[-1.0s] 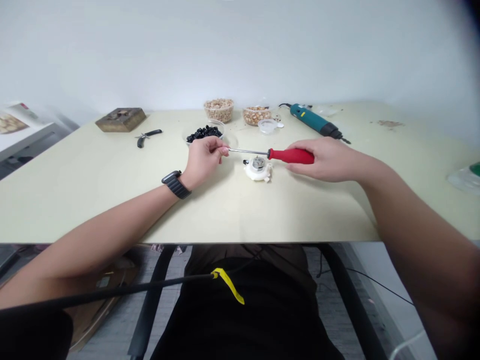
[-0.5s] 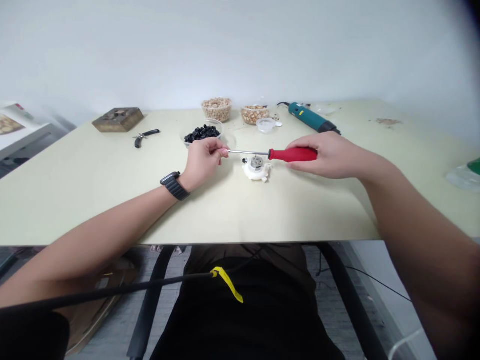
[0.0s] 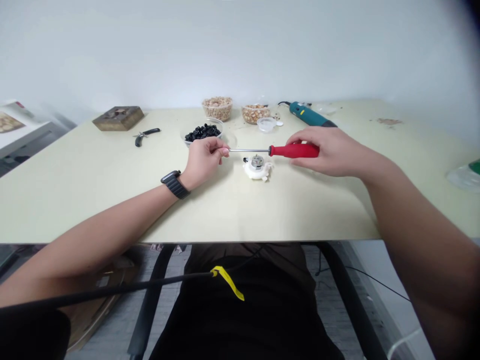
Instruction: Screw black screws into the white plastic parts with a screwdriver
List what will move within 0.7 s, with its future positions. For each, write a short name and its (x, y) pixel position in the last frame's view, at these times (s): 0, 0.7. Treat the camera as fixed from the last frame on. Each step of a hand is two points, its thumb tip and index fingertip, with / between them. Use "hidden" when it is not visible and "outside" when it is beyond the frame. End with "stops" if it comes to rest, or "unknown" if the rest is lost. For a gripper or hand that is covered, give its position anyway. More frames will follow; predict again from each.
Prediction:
red-handled screwdriver: (277, 151) (277, 161)
right hand: (291, 163)/(289, 154) (280, 174)/(281, 162)

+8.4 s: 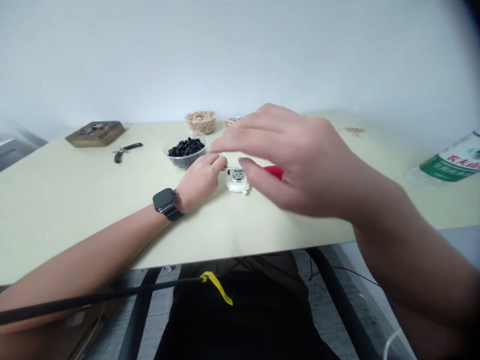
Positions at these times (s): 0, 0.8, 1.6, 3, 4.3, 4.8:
red-handled screwdriver: (271, 172) (255, 169) (256, 165) (273, 168) (267, 168) (266, 163)
right hand: (243, 159)/(207, 159) (256, 179)/(271, 181) (257, 174)/(271, 174) (273, 175)/(281, 178) (274, 181)/(275, 168) (276, 174)/(278, 163)

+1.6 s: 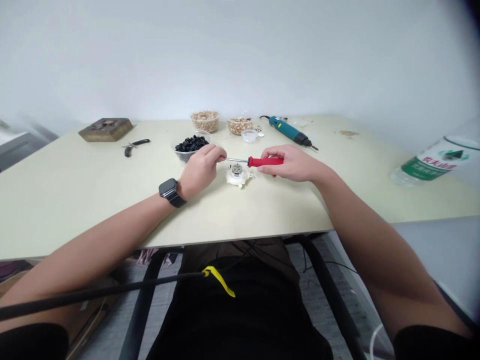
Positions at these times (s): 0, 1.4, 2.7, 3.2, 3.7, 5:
red-handled screwdriver: (255, 162) (270, 165) (265, 165) (265, 160) stops
left hand: (215, 156)/(224, 162) (228, 160)/(224, 160) (216, 157)/(219, 160) stops
right hand: (256, 170)/(268, 170) (270, 171)/(277, 174) (271, 177)/(272, 166) (273, 171)/(275, 161) (272, 168)/(274, 163) (275, 172)/(279, 162)

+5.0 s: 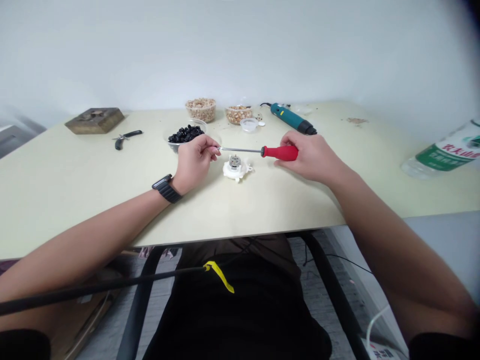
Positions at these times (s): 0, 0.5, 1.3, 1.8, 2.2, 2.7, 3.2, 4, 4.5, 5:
left hand: (210, 150)/(217, 151) (210, 150)/(217, 151) (214, 136)/(211, 142) (222, 140)/(212, 152) (230, 152)/(226, 157) (221, 151)/(218, 156) (215, 152)/(219, 157) stops
right hand: (276, 164)/(281, 153) (276, 168)/(279, 160) (281, 165)/(283, 155) (278, 166)/(282, 156) (277, 168)/(279, 159) (277, 170)/(280, 160) (277, 169)/(279, 161) (278, 171)/(278, 163) (277, 169)/(280, 160) (278, 165)/(282, 156)

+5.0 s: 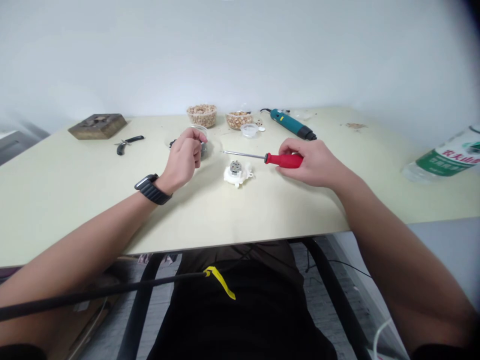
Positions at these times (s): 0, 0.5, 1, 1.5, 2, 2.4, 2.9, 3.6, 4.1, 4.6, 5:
small black screw piece: hidden (212, 149) (215, 152) (216, 153) (215, 152) (214, 155) (215, 154) (216, 157) stops
small white plastic piece: (223, 150) (224, 145) (221, 152) (222, 154) (219, 153) (219, 156) (219, 155) (220, 158) stops
right hand: (279, 170)/(283, 161) (279, 168)/(284, 159) (277, 171)/(282, 162) (279, 172)/(281, 163) (271, 174)/(277, 165) (272, 168)/(282, 168) (271, 172)/(282, 164) (270, 168)/(285, 169) (270, 175)/(282, 165) (271, 168)/(285, 166) (271, 171)/(284, 169)

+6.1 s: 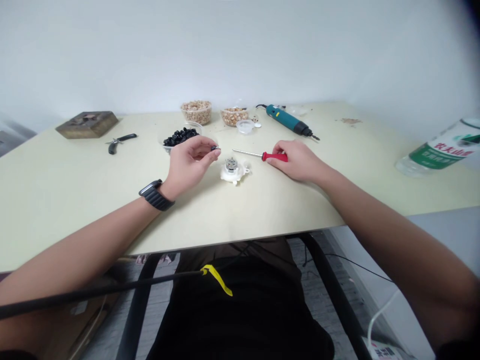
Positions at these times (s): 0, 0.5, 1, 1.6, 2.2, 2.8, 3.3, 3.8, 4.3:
red-handled screwdriver: (268, 156) (292, 160) stops
white plastic housing with metal motor: (234, 170) (234, 170) (233, 169) (222, 156) (221, 159) (219, 159) (220, 158) (225, 162) (227, 166)
small black screw piece: (215, 148) (226, 154) (249, 141) (241, 154) (237, 159) (238, 159) (240, 155) (240, 156) (235, 162)
left hand: (228, 154)/(217, 150) (236, 163)/(219, 148) (235, 184)/(237, 160) (224, 166)/(221, 145) (226, 168)/(225, 149) (229, 167)/(222, 153) (240, 165)/(224, 153) (234, 173)/(225, 151) (240, 168)/(231, 165)
right hand: (268, 158)/(274, 156) (219, 162)/(225, 156) (241, 136)/(246, 136) (241, 155)/(240, 150) (241, 161)/(235, 157) (236, 166)/(235, 159) (238, 161)/(236, 157) (240, 166)/(234, 159) (237, 170)/(236, 164)

